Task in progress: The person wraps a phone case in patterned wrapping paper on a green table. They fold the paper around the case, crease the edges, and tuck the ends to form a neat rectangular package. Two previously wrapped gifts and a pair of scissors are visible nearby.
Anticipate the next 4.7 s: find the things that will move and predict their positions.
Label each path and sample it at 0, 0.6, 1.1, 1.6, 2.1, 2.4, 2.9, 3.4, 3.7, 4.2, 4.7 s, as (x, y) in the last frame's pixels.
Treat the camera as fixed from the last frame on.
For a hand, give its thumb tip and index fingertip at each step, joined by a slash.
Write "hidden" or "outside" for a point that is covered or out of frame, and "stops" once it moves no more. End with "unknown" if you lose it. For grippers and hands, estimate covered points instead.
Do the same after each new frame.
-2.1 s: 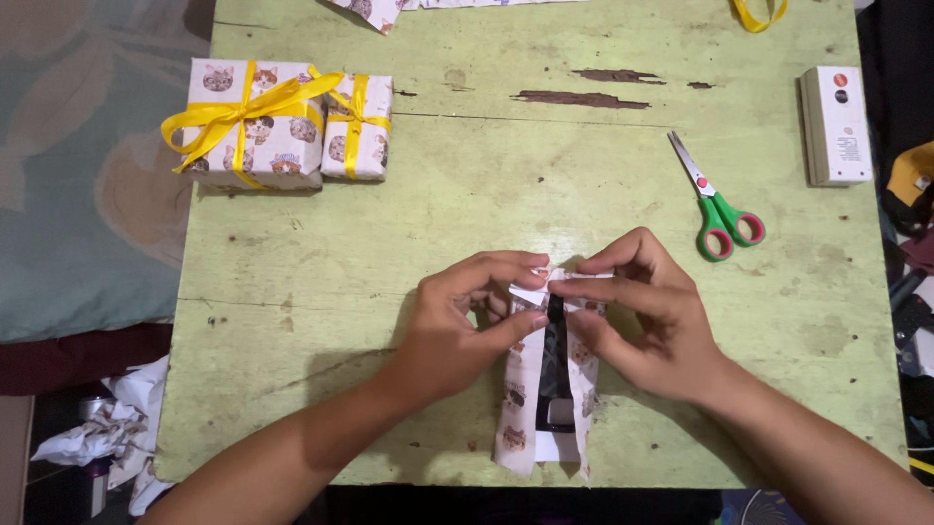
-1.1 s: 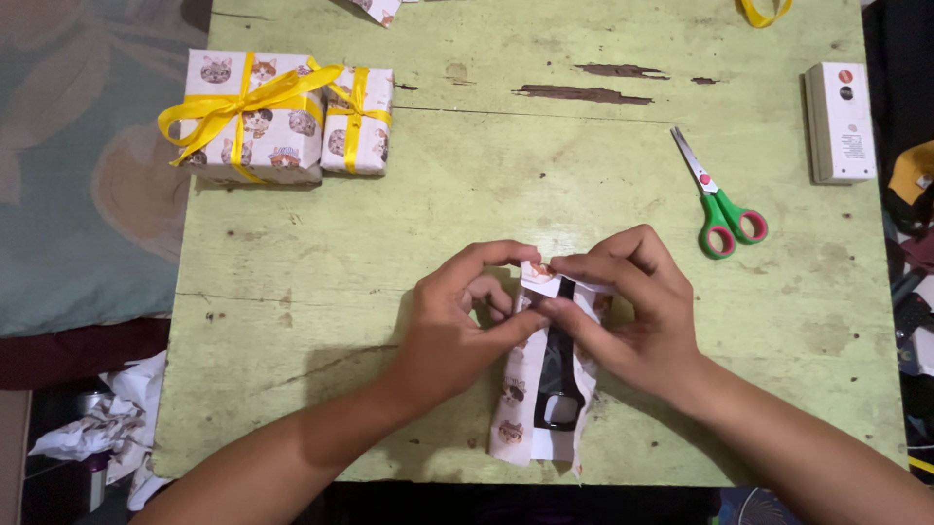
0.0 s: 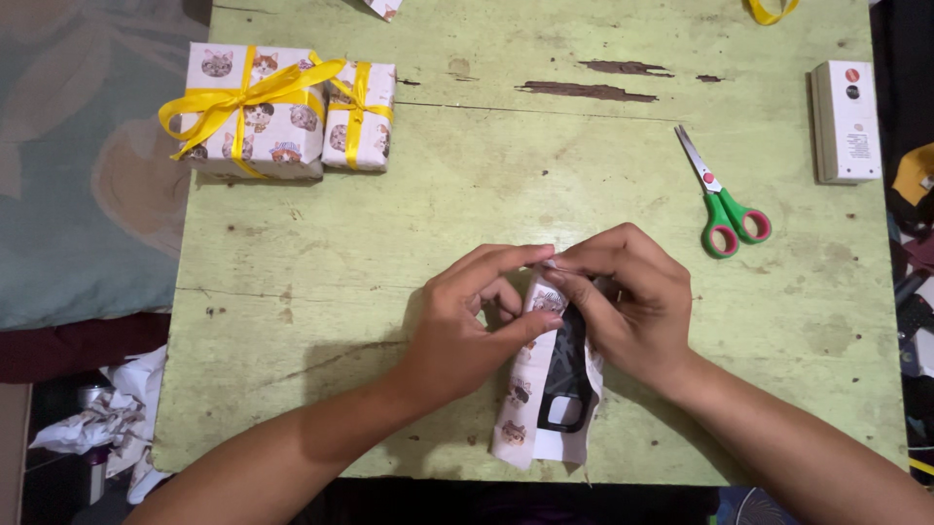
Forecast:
cat-patterned wrapping paper sheet: (527, 372) (520, 362) (514, 354) (517, 357) (521, 363) (519, 363) (514, 381) (587, 131) (527, 181) (469, 203) (471, 223)
black phone case: (566, 367) (548, 356) (549, 351) (554, 357) (555, 368) (554, 367) (548, 392) (571, 150) (503, 211) (508, 190) (523, 206)
left hand: (555, 326)/(550, 256) (541, 308)/(540, 259) (536, 299)/(536, 267) (545, 307)/(547, 270) (551, 317)/(535, 268) (547, 316)/(552, 281) (560, 348)/(572, 285) (506, 273)/(516, 234) (523, 278)/(520, 255) (515, 270)/(511, 241) (522, 288)/(512, 255)
right hand: (559, 278)/(562, 262) (578, 283)/(601, 200) (588, 275)/(561, 264) (580, 286)/(578, 264) (571, 291)/(568, 267) (579, 284)/(570, 270) (582, 318)/(567, 306) (649, 234)/(647, 201) (590, 292)/(605, 245) (586, 298)/(592, 227) (601, 265)/(607, 230)

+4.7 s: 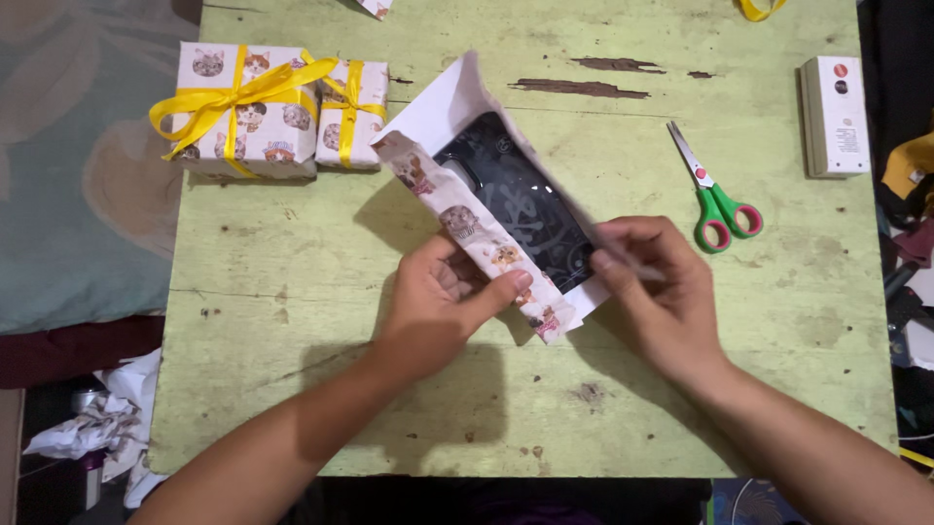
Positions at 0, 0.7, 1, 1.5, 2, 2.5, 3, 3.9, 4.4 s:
cat-patterned wrapping paper sheet: (467, 219) (523, 254) (526, 256) (533, 268) (536, 271) (545, 295) (572, 299) (582, 308) (522, 350)
black phone case: (518, 201) (560, 258) (560, 262) (559, 274) (559, 285) (573, 309) (601, 302) (561, 362) (546, 359)
left hand: (518, 283)/(507, 250) (543, 327)/(541, 274) (549, 315)/(537, 238) (548, 321)/(524, 235) (535, 297)/(499, 189) (546, 336)/(524, 239) (551, 348)/(539, 284) (556, 344)/(566, 288) (535, 295)/(527, 271)
right hand: (596, 259)/(601, 225) (589, 292)/(614, 237) (575, 295)/(612, 235) (580, 310)/(593, 249) (596, 298)/(629, 231) (613, 302)/(657, 238) (628, 319)/(669, 278) (623, 315)/(614, 288) (562, 290)/(543, 272)

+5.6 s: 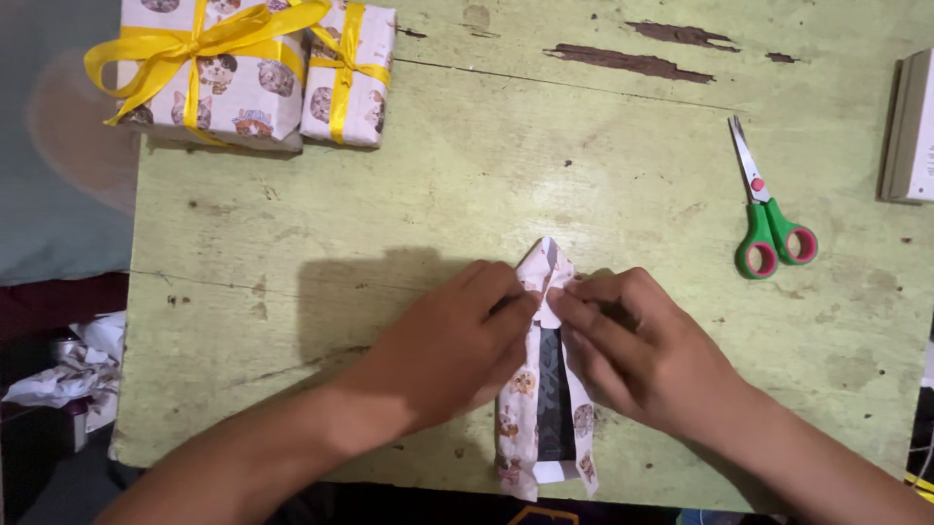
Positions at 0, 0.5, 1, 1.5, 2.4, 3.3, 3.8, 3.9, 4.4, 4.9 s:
cat-patterned wrapping paper sheet: (522, 376) (529, 380) (530, 379) (568, 366) (565, 376) (561, 410) (562, 410) (563, 414) (504, 388) (505, 396)
black phone case: (552, 386) (555, 388) (555, 384) (551, 384) (546, 393) (538, 404) (537, 408) (538, 409) (530, 390) (535, 399)
left hand: (517, 341)/(529, 304) (498, 360)/(518, 301) (505, 363)/(534, 303) (501, 355)/(533, 304) (496, 367)/(521, 316) (490, 365)/(509, 320) (507, 366)/(517, 331) (500, 368)/(532, 312) (491, 371)/(527, 305) (490, 348)/(526, 309)
right hand: (570, 340)/(548, 296) (565, 343)/(545, 280) (581, 328)/(541, 278) (564, 282)/(553, 221) (554, 298)/(524, 250) (555, 328)/(537, 302) (557, 342)/(540, 310) (554, 349)/(548, 319) (535, 411)/(546, 323) (550, 399)/(557, 340)

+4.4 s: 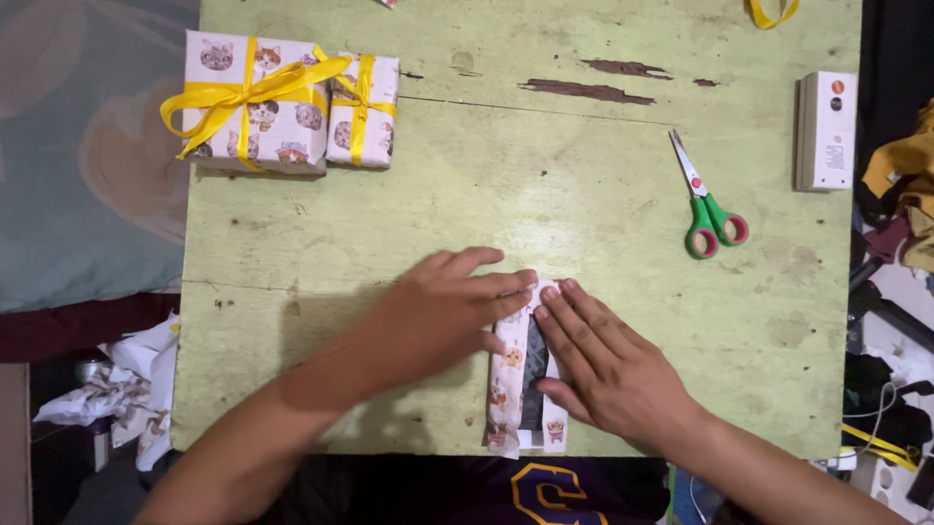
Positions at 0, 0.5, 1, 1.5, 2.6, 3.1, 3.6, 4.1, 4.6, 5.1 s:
cat-patterned wrapping paper sheet: (512, 365) (514, 368) (515, 367) (561, 284) (529, 243) (522, 212) (526, 203) (521, 211) (521, 219) (544, 246)
black phone case: (534, 365) (539, 369) (540, 357) (572, 305) (554, 235) (559, 201) (551, 199) (545, 208) (551, 213) (567, 245)
left hand: (501, 351)/(527, 294) (499, 330)/(527, 295) (498, 322)/(521, 293) (503, 335)/(508, 306) (514, 337)/(547, 314) (528, 268)/(515, 224) (528, 270)/(522, 229) (534, 295)/(531, 254) (535, 305)/(537, 259) (542, 327)/(543, 263)
right hand: (539, 383)/(544, 307) (551, 370)/(553, 319) (498, 434)/(531, 363) (577, 363)/(572, 323) (558, 342)/(579, 263) (563, 296)/(585, 220) (554, 290)/(571, 231) (555, 302)/(558, 258) (581, 281)/(584, 231) (573, 294)/(601, 213)

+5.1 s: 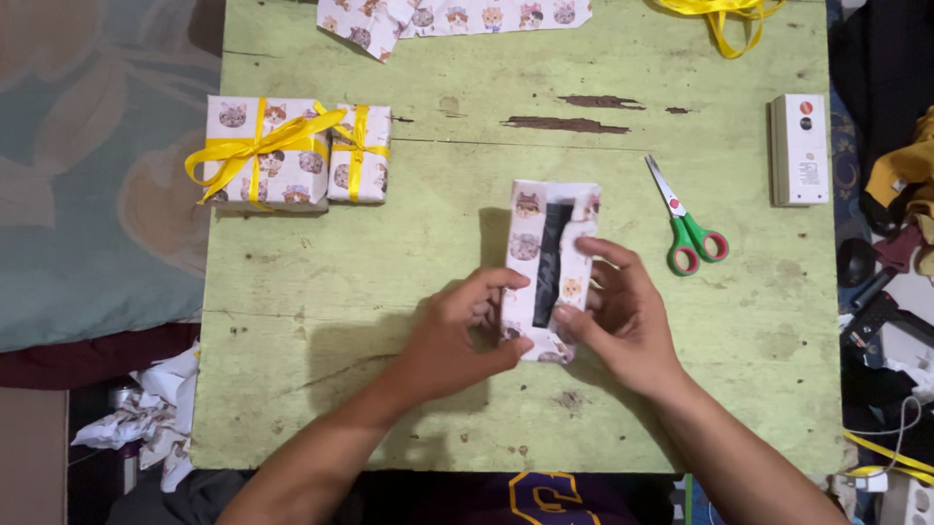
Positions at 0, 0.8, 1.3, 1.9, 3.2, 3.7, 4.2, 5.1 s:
cat-patterned wrapping paper sheet: (528, 268) (508, 306) (549, 318) (573, 366) (522, 361) (517, 362) (516, 364) (510, 371)
black phone case: (550, 267) (528, 298) (558, 326) (589, 348) (543, 360) (537, 362) (539, 360) (534, 366)
left hand: (528, 345)/(527, 285) (501, 286)/(489, 240) (530, 333)/(514, 292) (529, 365)/(531, 335) (526, 352)/(534, 322) (521, 331)/(508, 268) (524, 324)/(531, 296) (518, 321)/(525, 300)
right hand: (559, 313)/(581, 237) (563, 311)/(549, 268) (608, 319)/(640, 285) (625, 362)/(647, 338) (590, 336)/(571, 322) (567, 325)/(566, 278) (566, 323)/(558, 286) (563, 327)/(548, 300)

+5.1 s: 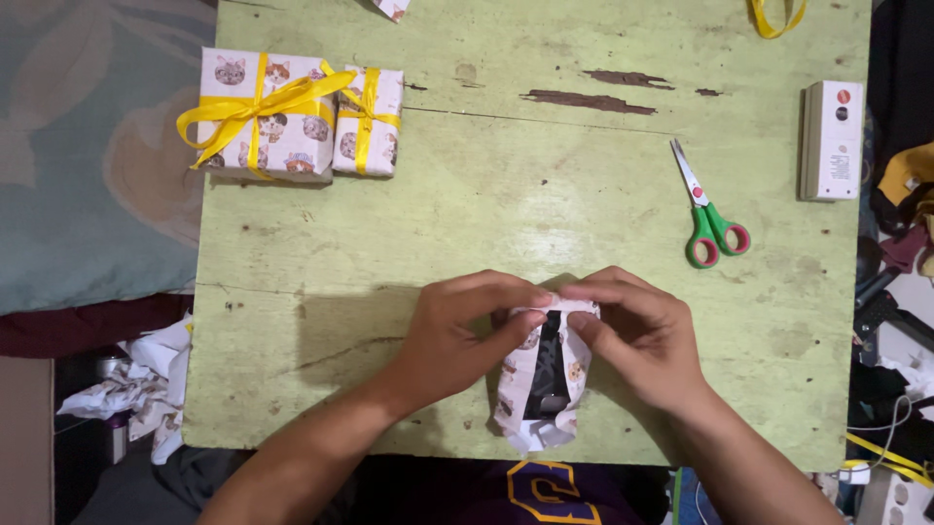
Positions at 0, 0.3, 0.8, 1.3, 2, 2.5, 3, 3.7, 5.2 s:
cat-patterned wrapping paper sheet: (524, 372) (523, 374) (519, 376) (517, 379) (512, 385) (511, 381) (509, 376) (511, 366) (510, 357)
black phone case: (549, 367) (546, 370) (540, 369) (541, 372) (531, 374) (529, 374) (529, 371) (533, 363) (528, 353)
left hand: (536, 321)/(545, 299) (533, 317)/(547, 289) (523, 304)/(526, 291) (516, 323)/(528, 296) (522, 310)/(538, 290) (522, 310)/(537, 290) (521, 308)/(541, 294) (512, 303)/(535, 286) (519, 299)/(535, 284)
right hand: (579, 324)/(565, 296) (582, 323)/(565, 300) (546, 308)/(536, 287) (559, 333)/(542, 300) (545, 304)/(549, 287) (541, 311)/(552, 286) (540, 309)/(556, 300) (558, 437)/(559, 417) (529, 436)/(522, 417)

